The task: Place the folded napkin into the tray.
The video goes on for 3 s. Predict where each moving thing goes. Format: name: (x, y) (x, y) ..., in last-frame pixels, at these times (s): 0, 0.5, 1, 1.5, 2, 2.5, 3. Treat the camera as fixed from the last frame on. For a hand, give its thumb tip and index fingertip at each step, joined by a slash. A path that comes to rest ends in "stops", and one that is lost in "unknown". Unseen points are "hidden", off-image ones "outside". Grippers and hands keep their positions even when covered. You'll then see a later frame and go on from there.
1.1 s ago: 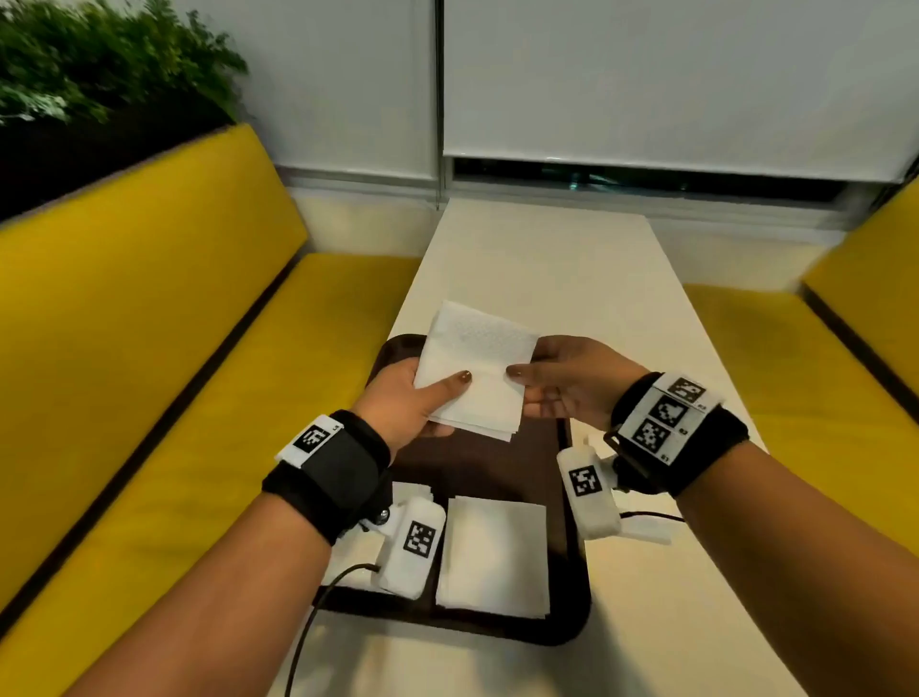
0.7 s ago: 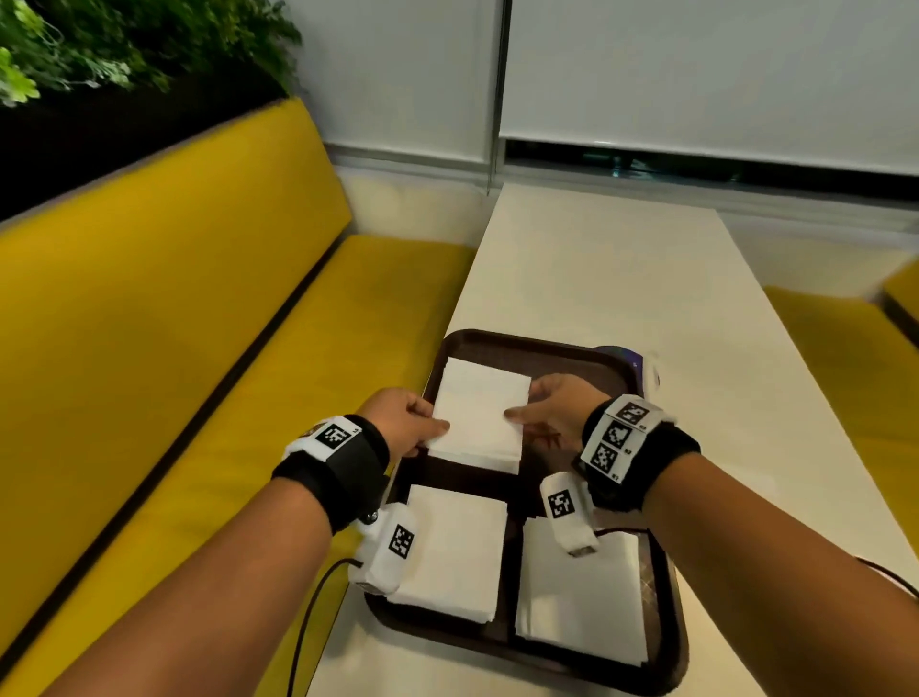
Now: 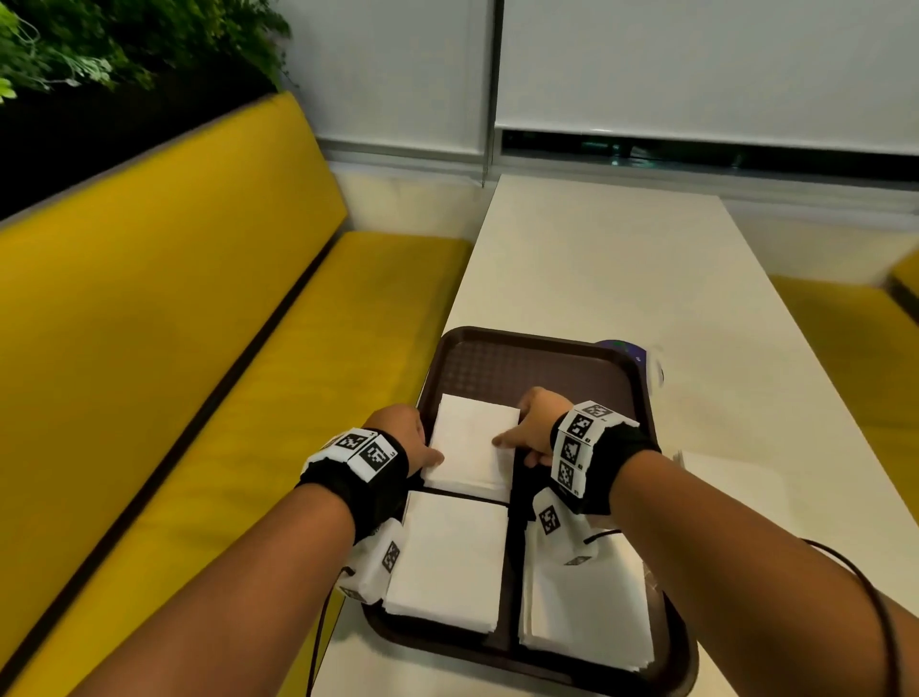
folded white napkin stack: (472, 447) (491, 442) stops
folded white napkin stack: (740, 486) (740, 486) (740, 486) (755, 519) (803, 459) (644, 436) (587, 466)
left hand: (442, 452)/(421, 444) (603, 410)/(584, 411) (707, 466)/(683, 459) (693, 462)/(670, 459) (741, 451)/(712, 434) (590, 405)/(557, 404) (502, 400)/(472, 391)
right hand: (490, 443)/(517, 425) (688, 390)/(694, 392) (735, 514)/(729, 453) (732, 512)/(726, 455) (760, 460)/(756, 423) (636, 429)/(626, 422) (577, 462)/(598, 453)

